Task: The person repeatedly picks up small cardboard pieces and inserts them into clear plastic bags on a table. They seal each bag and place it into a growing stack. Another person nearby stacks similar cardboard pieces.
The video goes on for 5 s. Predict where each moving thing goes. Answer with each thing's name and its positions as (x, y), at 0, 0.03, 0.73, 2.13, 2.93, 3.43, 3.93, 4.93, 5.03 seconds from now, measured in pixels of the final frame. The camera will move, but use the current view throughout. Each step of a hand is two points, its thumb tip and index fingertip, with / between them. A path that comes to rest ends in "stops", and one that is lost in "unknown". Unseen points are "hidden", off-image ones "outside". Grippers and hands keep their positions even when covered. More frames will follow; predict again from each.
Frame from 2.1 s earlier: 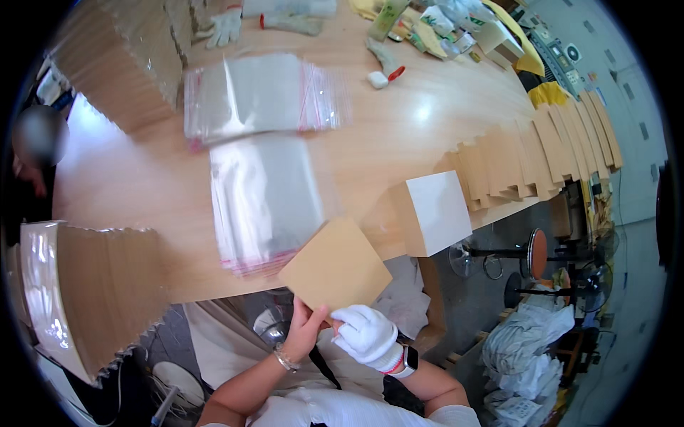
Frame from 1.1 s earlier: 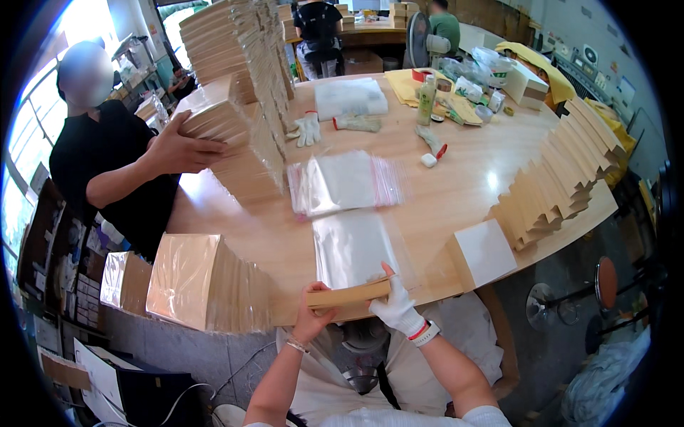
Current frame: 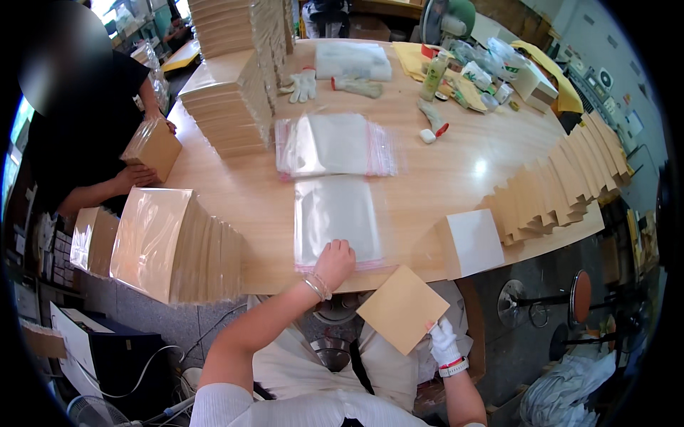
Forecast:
bundle of brown cardboard squares: (403, 310) (403, 311) (386, 269) (376, 295) (362, 258) stops
clear plastic bag: (338, 221) (337, 222) (342, 221) (370, 276) (361, 263) stops
left hand: (344, 261)/(344, 256) (344, 261)/(344, 256) (337, 242)/(336, 231) (372, 324)/(373, 317) (329, 308)/(323, 298) (322, 258)/(322, 246) (338, 316)/(349, 323) (322, 316)/(327, 309) (320, 312)/(321, 306)
right hand: (430, 321)/(427, 310) (432, 321)/(428, 309) (417, 280)/(414, 279) (392, 323)/(389, 322) (402, 300)/(395, 295) (398, 234)/(399, 232) (359, 320)/(363, 317) (398, 309)/(399, 305) (401, 307)/(401, 305)

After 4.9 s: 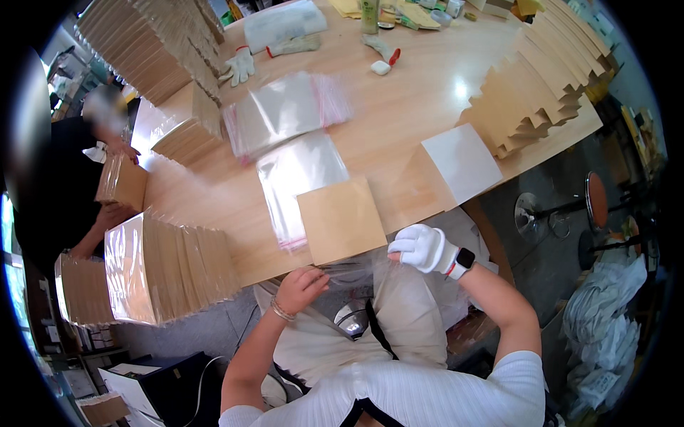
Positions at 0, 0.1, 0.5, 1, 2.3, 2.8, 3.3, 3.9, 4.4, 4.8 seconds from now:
bundle of brown cardboard squares: (341, 220) (341, 220) (341, 220) (332, 209) (128, 272) (122, 279) stops
clear plastic bag: (342, 226) (342, 225) (341, 220) (334, 209) (129, 270) (122, 279) stops
left hand: (325, 285)/(327, 277) (321, 282)/(320, 275) (308, 246)/(307, 248) (307, 229)/(307, 233) (111, 309)/(118, 286) (299, 318)/(292, 297) (383, 227)/(382, 208) (457, 230)/(468, 213) (458, 229)/(474, 210) (458, 230)/(478, 215)
right hand: (399, 256)/(399, 252) (402, 254)/(402, 251) (386, 228)/(394, 232) (372, 216)/(384, 226) (140, 194)/(146, 202) (414, 187)/(413, 186) (471, 179)/(475, 177) (495, 234)/(492, 237) (468, 213)/(478, 188) (472, 218)/(475, 196)

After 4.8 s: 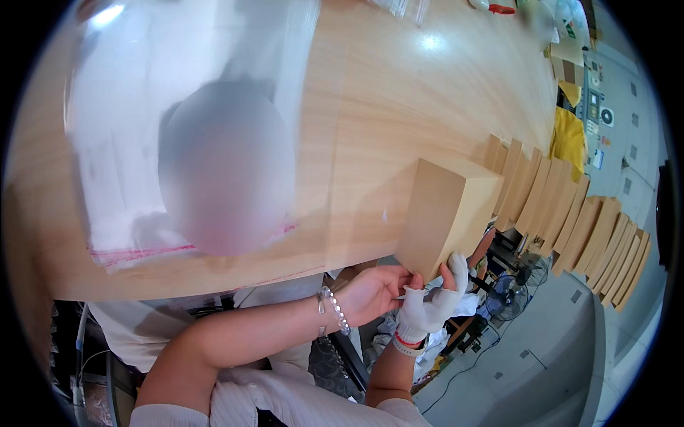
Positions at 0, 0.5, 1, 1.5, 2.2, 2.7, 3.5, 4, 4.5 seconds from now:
bundle of brown cardboard squares: (468, 218) (468, 217) (468, 213) (469, 212) (485, 205) (503, 302) (232, 218) (272, 256) (338, 263)
clear plastic bag: (187, 128) (187, 128) (187, 128) (187, 128) (187, 128) (187, 128) (187, 128) (187, 128) (190, 80)
left hand: (398, 289)/(424, 273) (396, 290)/(423, 274) (390, 307)/(415, 287) (383, 308)/(407, 293) (474, 241)/(468, 204) (445, 355)/(487, 324) (189, 244)/(164, 209) (235, 320)/(212, 274) (199, 229)/(186, 215)
right hand: (417, 276)/(442, 265) (418, 276)/(454, 262) (431, 249)/(479, 222) (434, 249)/(480, 221) (444, 253)/(477, 223) (471, 287)/(509, 250) (272, 228)/(295, 193) (335, 278)/(365, 246) (361, 289)/(355, 271)

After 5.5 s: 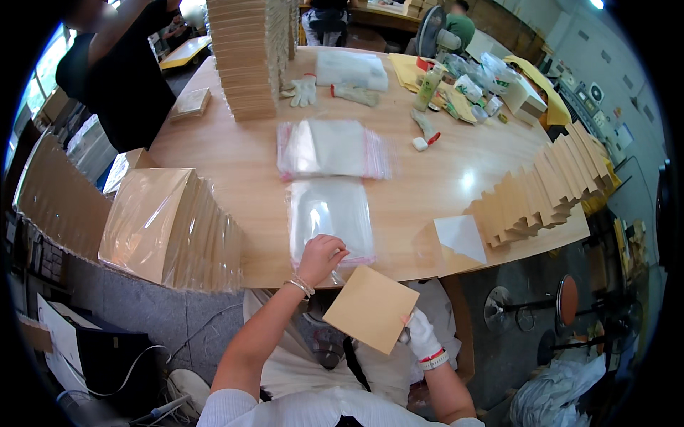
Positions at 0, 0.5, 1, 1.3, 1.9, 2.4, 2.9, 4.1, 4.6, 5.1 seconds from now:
bundle of brown cardboard squares: (371, 310) (383, 288) (393, 273) (392, 281) (391, 281) (363, 284) (351, 285) (382, 284) (370, 286) (358, 247)
clear plastic bag: (331, 224) (331, 234) (334, 238) (335, 237) (339, 236) (338, 241) (335, 255) (381, 276) (369, 274) (359, 254)
left hand: (346, 255)/(341, 251) (332, 282)/(329, 285) (350, 287)/(351, 288) (342, 283)/(340, 286) (353, 288)/(349, 286) (332, 294)/(336, 288) (335, 292)/(338, 286) (364, 319)/(364, 307) (355, 320)/(357, 313) (358, 320)/(360, 320)
right hand: (406, 314)/(399, 307) (419, 296)/(410, 293) (428, 281)/(421, 278) (424, 291)/(418, 288) (416, 299)/(411, 296) (388, 302)/(381, 299) (377, 303)/(372, 299) (393, 312)/(387, 309) (383, 319)/(380, 318) (375, 279)/(373, 278)

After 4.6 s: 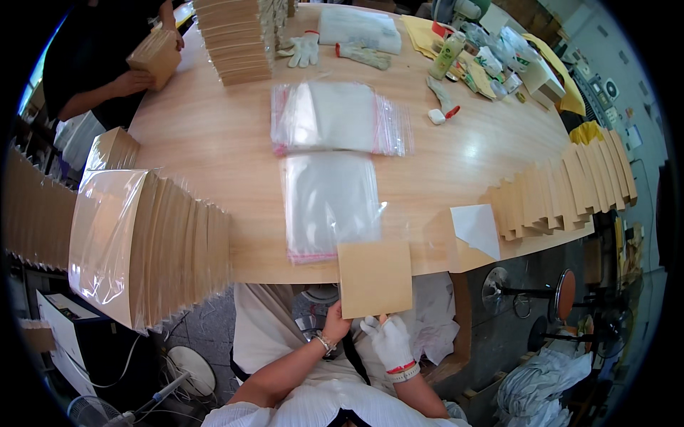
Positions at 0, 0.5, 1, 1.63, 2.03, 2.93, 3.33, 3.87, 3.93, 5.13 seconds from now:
bundle of brown cardboard squares: (375, 278) (365, 237) (363, 245) (363, 245) (363, 245) (371, 252) (335, 273) (100, 229) (103, 223) hidden
clear plastic bag: (375, 265) (364, 243) (362, 250) (355, 250) (357, 251) (364, 249) (336, 255) (107, 222) (110, 216) hidden
white paper sheet with missing corner: (476, 227) (476, 227) (476, 227) (476, 227) (476, 227) (476, 227) (476, 227) (476, 227) (476, 227) (513, 285)
left hand: (357, 308)/(358, 302) (360, 311)/(362, 310) (335, 301)/(341, 302) (313, 302)/(318, 293) (317, 303)/(325, 298) (328, 265)/(319, 255) (308, 308)/(289, 270) (76, 235)/(86, 209) (73, 233)/(86, 210) (434, 306)/(439, 305)
right hand: (388, 315)/(385, 313) (382, 272)/(380, 270) (377, 310)/(378, 311) (435, 323)/(434, 319) (401, 296)/(401, 293) (400, 263)/(406, 269) (377, 282)/(385, 243) (129, 256)/(132, 225) (133, 248)/(131, 219) (516, 286)/(516, 281)

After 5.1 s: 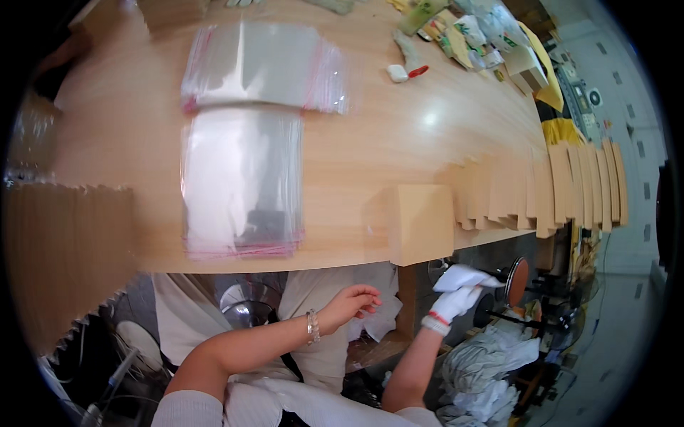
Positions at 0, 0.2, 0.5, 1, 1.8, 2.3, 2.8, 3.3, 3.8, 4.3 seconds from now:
thick stack of brown cardboard squares: (422, 224) (422, 224) (422, 224) (416, 225) (414, 226) (412, 225) (421, 224) (412, 227) (418, 219) (399, 209)
left hand: (372, 298)/(378, 296) (381, 296)/(390, 292) (383, 291)/(394, 286) (383, 297)/(395, 292) (373, 288)/(384, 290) (370, 291)/(381, 291) (372, 315)/(381, 310) (381, 226)/(372, 213) (379, 172)/(385, 141) (401, 217)/(414, 199)
right hand: (470, 279)/(470, 273) (416, 297)/(415, 294) (454, 264)/(468, 253) (411, 227)/(429, 191) (408, 224)/(432, 193) (407, 223)/(433, 194) (425, 222)/(448, 201) (442, 263)/(437, 259) (384, 279)/(394, 268) (394, 275)/(396, 263)

